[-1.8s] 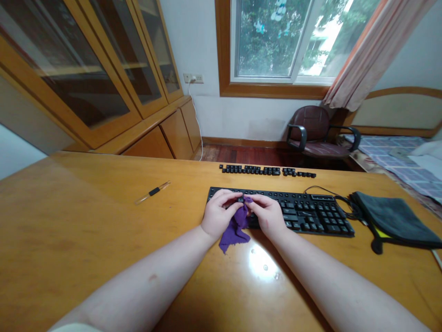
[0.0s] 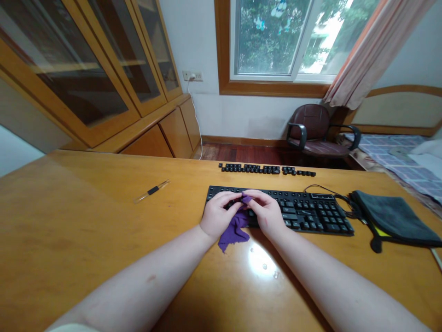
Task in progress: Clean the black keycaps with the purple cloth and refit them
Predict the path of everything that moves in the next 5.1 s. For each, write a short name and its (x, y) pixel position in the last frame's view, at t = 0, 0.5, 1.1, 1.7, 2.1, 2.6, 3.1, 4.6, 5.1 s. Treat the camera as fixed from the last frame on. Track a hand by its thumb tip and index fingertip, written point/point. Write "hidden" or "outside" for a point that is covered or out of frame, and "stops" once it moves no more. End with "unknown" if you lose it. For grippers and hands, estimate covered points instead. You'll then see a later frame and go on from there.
black keycap: (241, 198) (242, 200) (242, 200) (210, 189) (210, 190) (210, 191) (210, 194) stops
left hand: (239, 203)/(241, 196) (241, 205)/(232, 206) (244, 205)/(242, 197) (210, 191)/(213, 189) (209, 193)/(213, 190) (210, 194)/(212, 191) (212, 190)/(212, 182) (222, 172)/(224, 164) (218, 169)/(218, 165)

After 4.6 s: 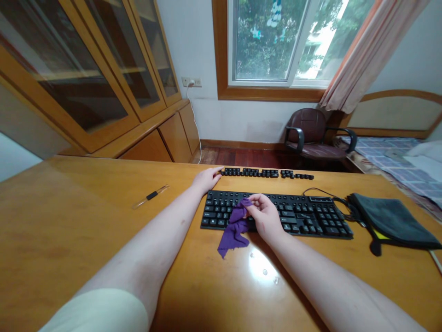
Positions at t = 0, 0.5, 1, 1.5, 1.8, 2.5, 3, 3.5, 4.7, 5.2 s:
black keycap: (222, 173) (215, 169) (236, 201) (237, 204) (237, 203) (240, 209) (241, 208) (235, 204) stops
left hand: (221, 176)/(222, 168) (217, 173)/(217, 169) (232, 206)/(234, 198) (234, 209)/(233, 198) (233, 209)/(235, 201) (236, 209)/(240, 204) (237, 210)/(242, 204) (236, 209)/(235, 200) (238, 212)/(236, 207) (237, 212)/(234, 203)
right hand: (245, 202)/(248, 202) (244, 203)/(246, 202) (245, 203)/(241, 200) (243, 207)/(237, 205) (241, 209)/(238, 204) (244, 209)/(241, 209) (245, 208)/(242, 212) (243, 208)/(239, 209) (243, 210)/(237, 206) (248, 205)/(242, 215)

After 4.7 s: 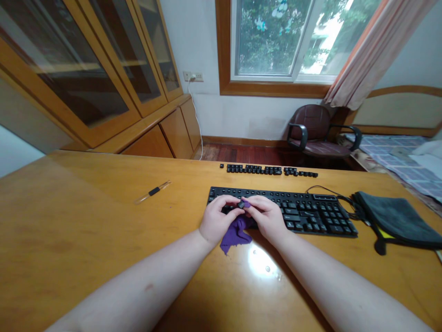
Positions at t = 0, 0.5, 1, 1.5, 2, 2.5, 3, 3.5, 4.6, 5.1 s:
right hand: (246, 207)/(240, 203) (252, 202)/(245, 212) (250, 203)/(242, 201) (245, 208)/(241, 205) (245, 208)/(243, 208) (247, 205)/(242, 205) (245, 209)/(242, 202) (247, 206)/(245, 206) stops

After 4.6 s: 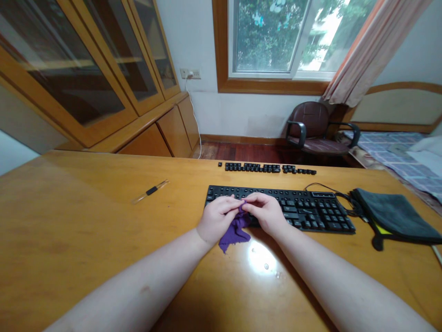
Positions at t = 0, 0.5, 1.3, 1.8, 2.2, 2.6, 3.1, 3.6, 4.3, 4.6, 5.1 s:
black keycap: hidden hidden (232, 190) (215, 186) (216, 190) (216, 190) hidden hidden hidden hidden hidden
left hand: (238, 208)/(246, 205) (238, 206)/(243, 201) (233, 194)/(230, 188) (216, 189)/(218, 184) (215, 191)/(219, 190) (217, 194)/(220, 191) (217, 188)/(218, 187) (218, 190)/(218, 189) (218, 195)/(219, 190) (217, 194)/(216, 176) (216, 189)/(219, 180)

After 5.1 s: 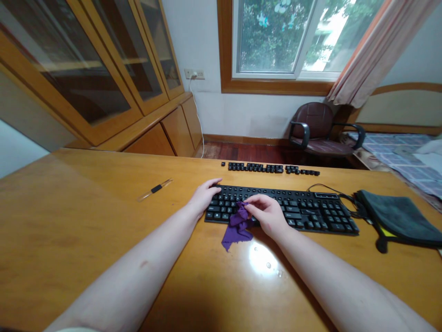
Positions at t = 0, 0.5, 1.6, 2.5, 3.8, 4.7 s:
black keycap: (230, 169) (230, 169) (228, 169) (246, 194) (247, 199) (247, 195)
left hand: (219, 188)/(222, 179) (221, 168)/(223, 165) (227, 173)/(227, 169) (243, 198)/(245, 193) (244, 201)/(245, 199) (245, 198)/(245, 195)
right hand: (245, 206)/(245, 205) (244, 207)/(245, 205) (250, 199)/(248, 198) (251, 199)/(249, 193) (248, 201)/(246, 197) (253, 196)/(245, 190)

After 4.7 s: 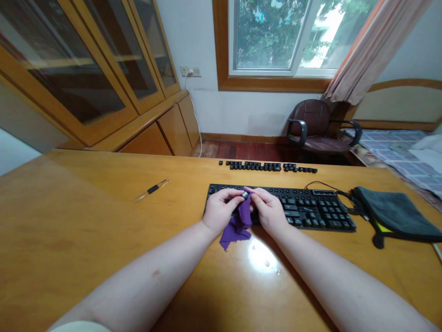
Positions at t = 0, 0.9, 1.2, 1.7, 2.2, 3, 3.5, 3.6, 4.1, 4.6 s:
right hand: (251, 196)/(243, 189) (249, 196)/(251, 192) (252, 193)/(254, 193) (247, 200)/(247, 193) (248, 200)/(247, 196) (247, 201)/(245, 196) (251, 197)/(248, 192) (251, 196)/(250, 191) (251, 195)/(252, 194) (248, 197)/(251, 197)

